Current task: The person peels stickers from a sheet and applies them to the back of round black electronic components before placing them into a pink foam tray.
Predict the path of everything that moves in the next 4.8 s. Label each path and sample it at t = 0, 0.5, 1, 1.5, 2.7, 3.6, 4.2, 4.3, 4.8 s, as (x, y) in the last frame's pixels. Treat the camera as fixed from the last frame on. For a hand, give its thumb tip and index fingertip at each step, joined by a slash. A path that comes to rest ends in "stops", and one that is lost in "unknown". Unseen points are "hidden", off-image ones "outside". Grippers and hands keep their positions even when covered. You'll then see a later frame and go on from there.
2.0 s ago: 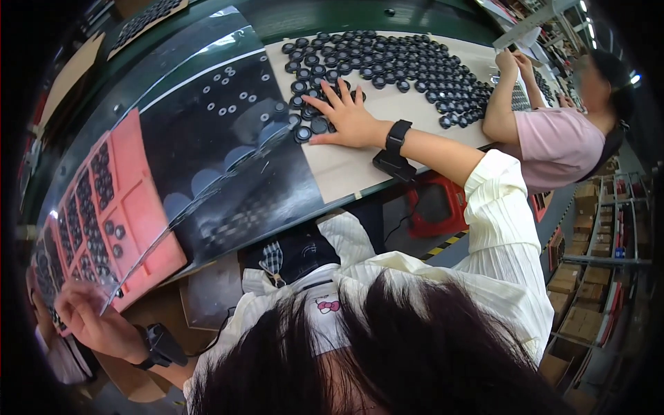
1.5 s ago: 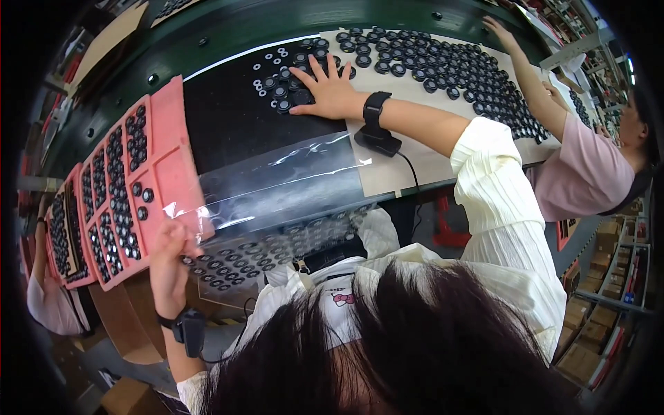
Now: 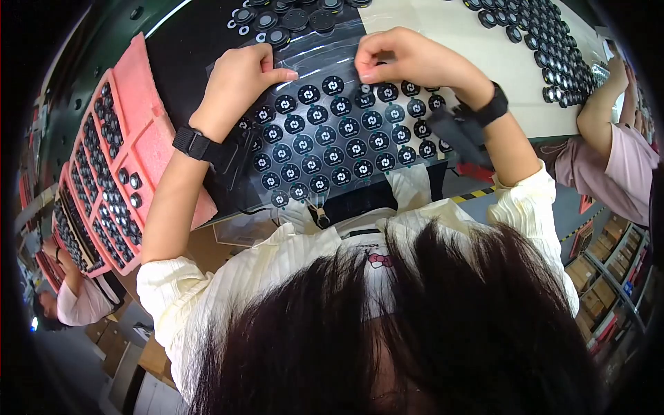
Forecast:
clear sticker sheet: (337, 124) (336, 116) (318, 116) stops
round black component: hidden hidden hidden (325, 44) (366, 86) (221, 47) (224, 93) (216, 97) (221, 92)
round black component: hidden hidden hidden hidden hidden (250, 15) (283, 56) (278, 58) (268, 50)
round black logo sticker: (388, 92) (381, 72) (407, 50) (390, 32) (344, 90) hidden hidden hidden hidden
round black logo sticker: hidden hidden hidden hidden hidden (389, 16) (301, 44) (294, 47) (280, 43)
left hand: (293, 76)/(261, 74) (291, 75)/(261, 71) (292, 46)/(265, 35) (323, 74)/(310, 22) (332, 114)/(320, 59) (243, 19)/(244, 2) (274, 83)/(246, 12) (271, 87)/(242, 16) (279, 72)/(246, 4)
right hand: (366, 77)/(364, 71) (384, 65)/(356, 35) (425, 56)/outside (425, 37)/outside (366, 59)/outside (401, 19)/(406, 14) (312, 16)/(311, 29) (300, 15)/(301, 31) (301, 13)/(277, 10)

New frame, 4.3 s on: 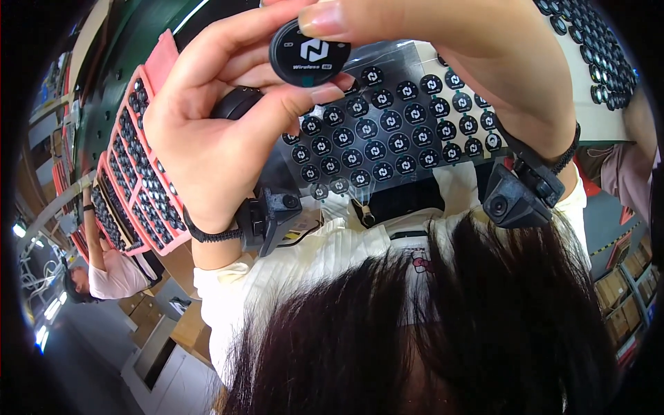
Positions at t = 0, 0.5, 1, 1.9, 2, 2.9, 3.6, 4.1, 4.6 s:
round black component: (237, 105) (243, 101) hidden hidden hidden hidden (196, 208) stops
round black component: (309, 54) (299, 45) (277, 127) (184, 191) stops
round black component: hidden hidden hidden hidden hidden (301, 9) (308, 53) (300, 46) (335, 81)
round black logo sticker: (312, 52) (301, 44) (285, 119) hidden hidden hidden hidden hidden hidden
round black logo sticker: hidden hidden hidden (380, 74) (376, 73) (354, 82) (310, 51) (304, 45) (337, 81)
left hand: (301, 87)/(261, 13) (308, 72)/outside (290, 140)/(279, 101) (188, 205)/(176, 189) (195, 207)/(182, 191) (307, 26)/outside (290, 81)/(258, 27) (288, 73)/(251, 19) (322, 96)/(316, 56)
right hand: (313, 15)/(321, 31) (310, 15)/(288, 8) (389, 112)/outside (407, 61)/(392, 36) (388, 64)/(378, 47) (355, 79)/(362, 75) (314, 14)/(323, 22) (305, 21)/(314, 21) (350, 27)/(354, 13)

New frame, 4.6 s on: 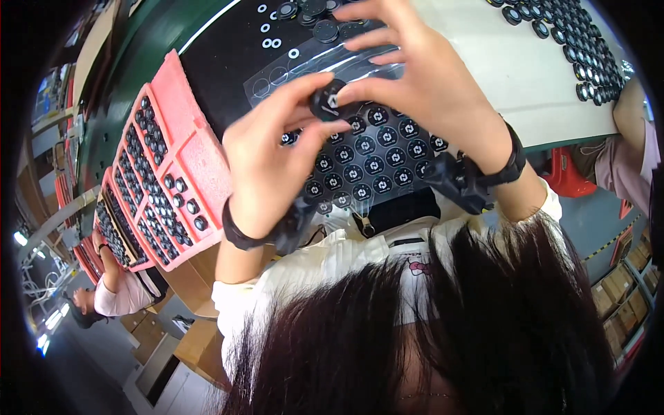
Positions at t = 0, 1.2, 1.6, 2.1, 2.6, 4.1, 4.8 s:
round black component: (330, 101) hidden (274, 103) (273, 108) (267, 125) hidden hidden
round black component: hidden (330, 39) (342, 58) (337, 58) (328, 70) (195, 148) (195, 148)
round black logo sticker: hidden (394, 33) (358, 62) (344, 59) (332, 72) hidden hidden
round black logo sticker: hidden hidden hidden hidden hidden (329, 111) (327, 126)
left hand: (319, 115)/(313, 79) (347, 60)/(327, 28) (318, 77)/(286, 31) (323, 75)/(284, 28) (312, 93)/(265, 47) (193, 182)/(192, 159) (301, 20)/outside
right hand: (340, 53)/(343, 41) (403, 23)/(398, 21) (367, 37)/(366, 43) (361, 38)/(361, 46) (352, 71)/(374, 68) (327, 101)/(326, 93) (327, 121)/(329, 113)

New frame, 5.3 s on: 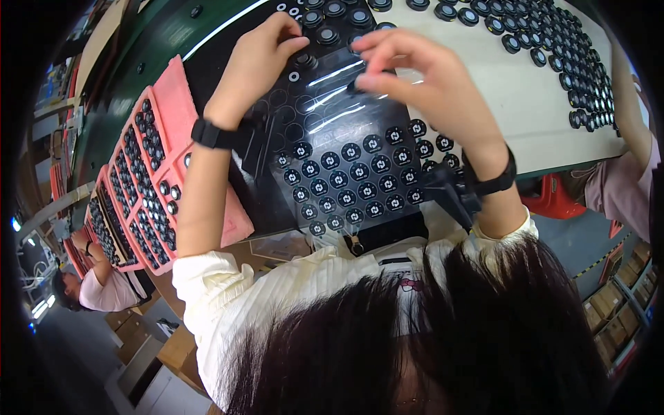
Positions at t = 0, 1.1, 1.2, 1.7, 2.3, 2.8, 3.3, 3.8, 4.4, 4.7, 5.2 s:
round black component: hidden (354, 134) (353, 130) (323, 150) hidden hidden hidden hidden hidden hidden hidden
round black component: hidden hidden hidden (308, 61) (308, 61) (308, 52) (253, 126) (271, 146) (261, 153) (209, 175) hidden
round black logo sticker: (358, 86) (351, 121) (338, 108) (316, 145) hidden hidden hidden hidden hidden hidden hidden
round black logo sticker: hidden hidden hidden hidden (306, 148) (305, 149) (280, 123) (276, 124) (266, 137) hidden hidden
left hand: (304, 43)/(307, 30) (310, 129)/(280, 62) (312, 124)/(281, 61) (300, 162)/(291, 115) (207, 176)/(204, 162) (313, 62)/(313, 42) (249, 138)/(229, 97) (263, 146)/(233, 98) (275, 163)/(243, 121) (216, 201)/(213, 176) (250, 143)/(256, 115)
right hand: (365, 91)/(372, 75) (372, 91)/(378, 103) (370, 87)/(374, 103) (315, 102)/(325, 94) (306, 138)/(310, 133) (307, 142)/(312, 137) (280, 103)/(287, 101) (271, 120)/(287, 121) (261, 140)/(277, 128) (289, 146)/(290, 130) (289, 151)/(293, 145)

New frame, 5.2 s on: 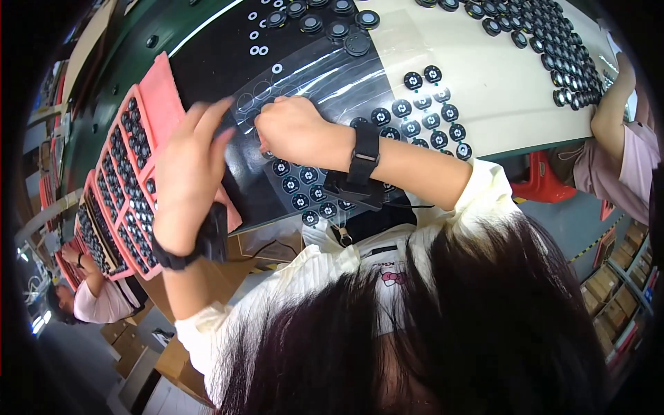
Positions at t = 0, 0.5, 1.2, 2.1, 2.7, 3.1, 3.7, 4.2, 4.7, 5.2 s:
round black component: (357, 44) (347, 43) (276, 105) (279, 126) (273, 125) (304, 179) (169, 186) stops
round black component: hidden hidden hidden hidden hidden hidden hidden hidden (347, 41) (378, 62)
round black logo sticker: (269, 153) (267, 177) (279, 130) (284, 149) (273, 149) (294, 191) hidden hidden hidden hidden
round black logo sticker: hidden hidden hidden hidden hidden hidden (401, 81) (404, 86) (418, 43) (392, 61)
left hand: (225, 138)/(229, 109) (338, 48)/(351, 39) (269, 116)/(236, 71) (278, 131)/(233, 71) (287, 113)/(237, 64) (290, 180)/(276, 138) (166, 197)/(160, 175) (331, 43)/(312, 27) (357, 62)/(351, 17) (344, 82)/(345, 26)
right hand: (266, 146)/(271, 139) (263, 161)/(261, 155) (285, 73)/(290, 82) (283, 91)/(299, 94) (269, 122)/(296, 105) (302, 131)/(308, 110) (400, 69)/(399, 64) (398, 79)/(402, 73) (420, 36)/(414, 31) (400, 45)/(398, 47)

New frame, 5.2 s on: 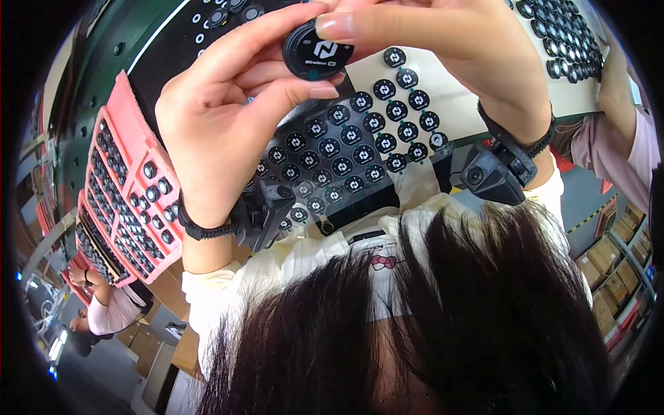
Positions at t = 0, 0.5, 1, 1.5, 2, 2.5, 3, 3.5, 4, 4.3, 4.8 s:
round black component: (314, 51) (314, 55) (337, 93) hidden hidden hidden (234, 78) (207, 147) (199, 175) (191, 181) (211, 166)
round black component: hidden hidden hidden hidden hidden (281, 11) (277, 45) (246, 85) (253, 104) (243, 106) (256, 96)
round black logo sticker: (324, 50) (316, 54) (338, 93) hidden hidden hidden hidden hidden hidden hidden hidden
round black logo sticker: (394, 57) (394, 57) (390, 61) (389, 62) (387, 62) (384, 67) (394, 60) (267, 96) (265, 94) (247, 106) (257, 99)
left hand: (286, 77)/(278, 15) (287, 82)/(273, 12) (306, 98)/(330, 48) (320, 18)/(307, 4) (317, 16)/(295, 0) (296, 22)/(290, 6) (284, 63)/(276, 27) (254, 108)/(204, 70) (254, 131)/(184, 100) (246, 132)/(180, 97) (254, 119)/(181, 99)
right hand: (328, 30)/(332, 31) (319, 37)/(332, 36) (342, 55)/(360, 18) (393, 51)/(393, 45) (388, 55)/(392, 47) (381, 57)/(385, 47) (394, 53)/(394, 49) (277, 74)/(282, 61) (361, 39)/(353, 22) (369, 63)/(358, 38) (285, 121)/(281, 73)

